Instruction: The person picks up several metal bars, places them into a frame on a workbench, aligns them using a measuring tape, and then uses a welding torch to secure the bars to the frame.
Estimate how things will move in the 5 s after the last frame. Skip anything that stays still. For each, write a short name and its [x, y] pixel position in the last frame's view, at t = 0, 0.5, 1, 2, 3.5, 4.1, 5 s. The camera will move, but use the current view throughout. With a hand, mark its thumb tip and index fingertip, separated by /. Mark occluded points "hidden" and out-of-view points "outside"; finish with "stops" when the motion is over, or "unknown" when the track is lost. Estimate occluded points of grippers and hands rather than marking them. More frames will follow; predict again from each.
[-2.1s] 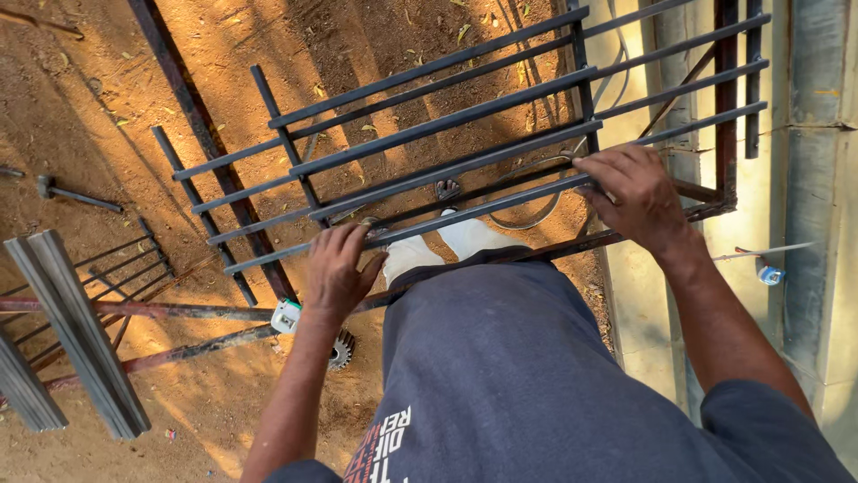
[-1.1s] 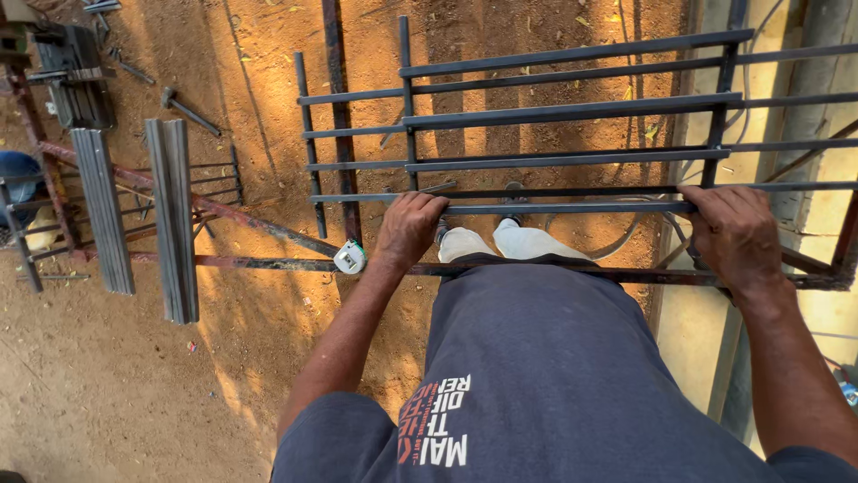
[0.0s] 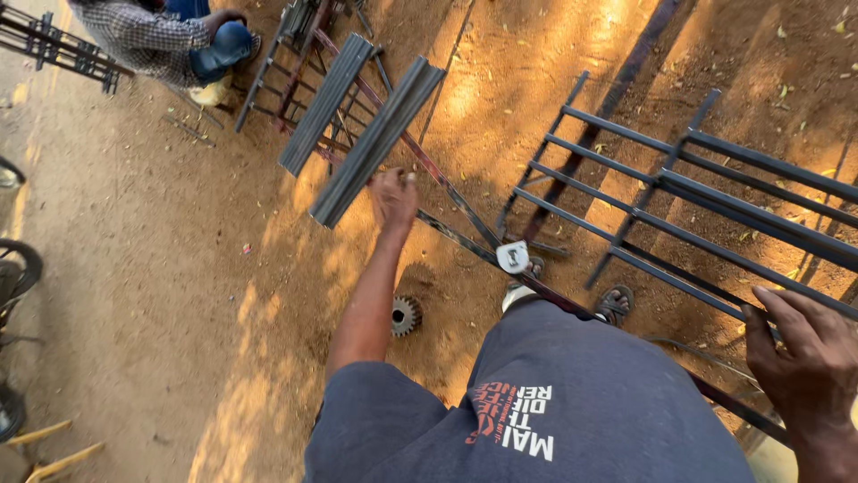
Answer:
white and green tape measure: [512, 256] [512, 256] [516, 257] [617, 307] [623, 306] [584, 277] [595, 268]
long square steel bar: hidden [386, 145] [384, 146] [546, 180] [386, 150] hidden hidden
dark steel rail bar: [728, 307] [740, 324] stops
left hand: [413, 173]/[403, 169] [379, 145]/[369, 144] [387, 146]/[372, 149] [545, 184]/[550, 181] [392, 149]/[384, 143] [346, 119]/[326, 109] [357, 107]/[343, 109]
right hand: [756, 316]/[764, 302] [554, 291]/[558, 271] [512, 280]/[509, 241] [608, 320]/[626, 293] [618, 317]/[633, 296] [572, 290]/[593, 268] [607, 286]/[615, 256]

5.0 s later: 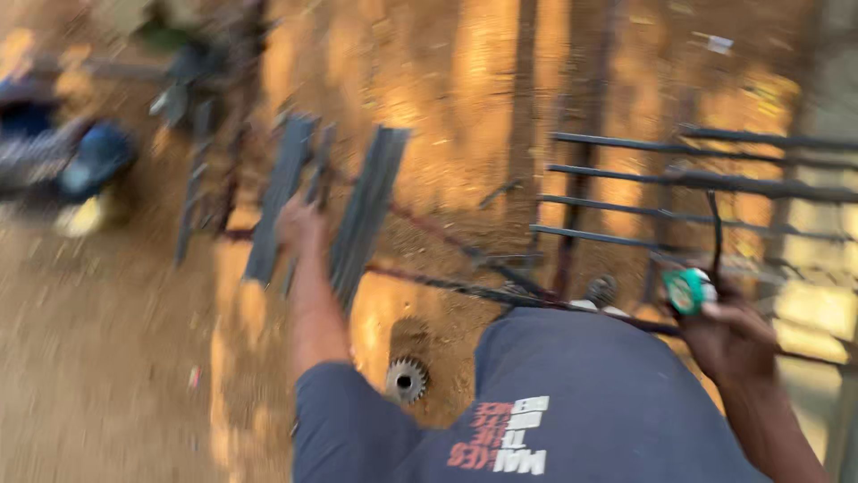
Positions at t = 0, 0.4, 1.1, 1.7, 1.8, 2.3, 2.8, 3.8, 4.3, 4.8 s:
white and green tape measure: [688, 290] [723, 318] [766, 339] [661, 331] [657, 333] [646, 332] stops
short square steel bar: [308, 208] [374, 167] [643, 175] [678, 172] [676, 174] [669, 187] stops
left hand: [321, 191]/[305, 198] [387, 167]/[388, 163] [639, 182]/[634, 167] [665, 181]/[660, 170] [660, 185]/[655, 174] [663, 185]/[657, 171] [663, 186]/[656, 176] [677, 188]/[663, 188] stops
right hand: [718, 307]/[703, 271] [744, 309]/[727, 288] [780, 331]/[771, 317] [641, 296]/[636, 299] [639, 299]/[633, 307] [636, 297]/[629, 297] stops

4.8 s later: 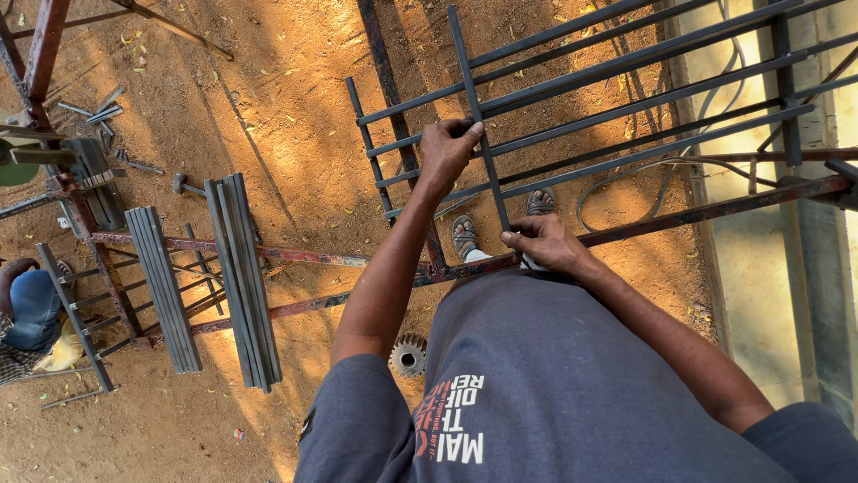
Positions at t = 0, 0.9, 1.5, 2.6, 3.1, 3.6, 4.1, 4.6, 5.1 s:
white and green tape measure: [532, 260] [560, 243] [526, 307] [551, 361] [548, 355] stops
left hand: [486, 121]/[481, 120] [540, 236]/[534, 232] [517, 294]/[506, 288] [491, 177]/[486, 173] [491, 174]/[488, 176] stops
right hand: [502, 236]/[510, 229] [547, 258]/[553, 226] [508, 310]/[527, 282] [540, 355]/[549, 344] [537, 351]/[546, 340] stops

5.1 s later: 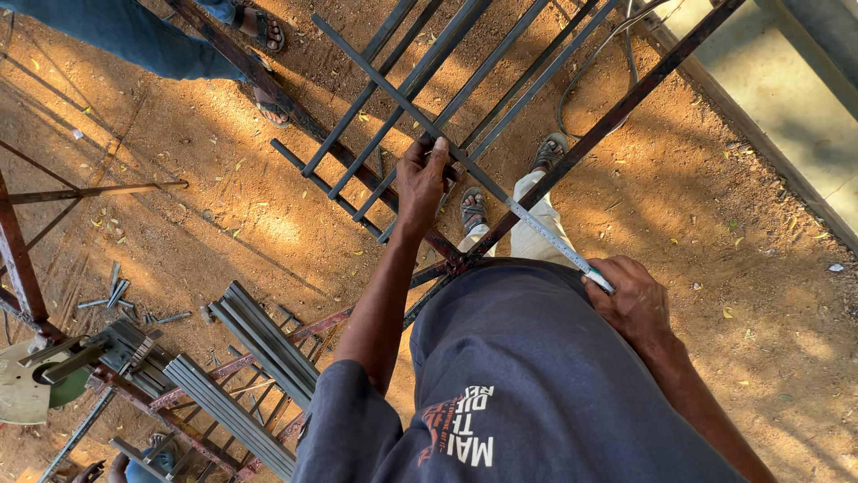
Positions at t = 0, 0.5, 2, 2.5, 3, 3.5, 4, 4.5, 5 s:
white and green tape measure: [601, 279] [602, 280] [600, 279] [600, 279] [599, 279] [599, 280] [602, 278] [598, 232] [429, 271]
left hand: [441, 141]/[448, 148] [444, 142]/[449, 148] [441, 141]/[448, 147] [439, 140]/[447, 144] [441, 140]/[446, 143] [442, 140]/[448, 145] [444, 141]/[448, 143] [456, 204]/[459, 203] [447, 274]/[405, 248]
right hand: [586, 284]/[590, 267] [587, 284]/[590, 269] [584, 284]/[589, 266] [585, 284]/[588, 268] [585, 284]/[589, 269] [585, 284]/[589, 267] [587, 282]/[591, 268] [578, 238]/[584, 210] [494, 268]/[470, 235]

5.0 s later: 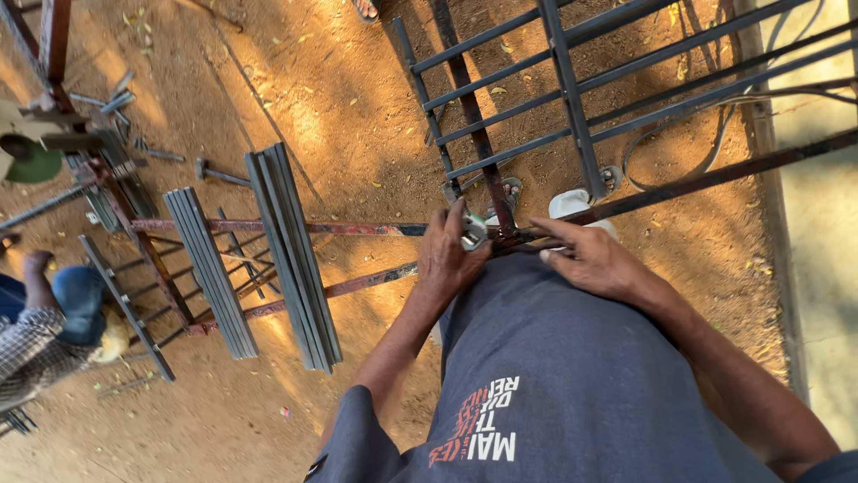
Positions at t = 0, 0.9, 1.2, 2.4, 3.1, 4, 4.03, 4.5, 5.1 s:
white and green tape measure: [472, 233] [505, 237] stops
short square steel bar: [568, 81] [568, 81] [576, 58] [566, 61] [573, 65] stops
dark steel rail bar: [744, 85] [793, 70] [805, 67] [780, 73] [792, 68] [798, 70] [801, 70] [803, 71] [793, 70]
left hand: [487, 244]/[461, 199] [539, 124]/[521, 113] [561, 79]/[535, 68] [560, 106]/[544, 24] [551, 99]/[545, 15] [585, 100]/[550, 17] [586, 100]/[554, 17] [584, 101]/[560, 20] [581, 99]/[547, 23]
right hand: [544, 260]/[534, 218] [667, 149]/[667, 122] [626, 119]/[619, 100] [597, 142]/[600, 127] [601, 137]/[606, 123] stops

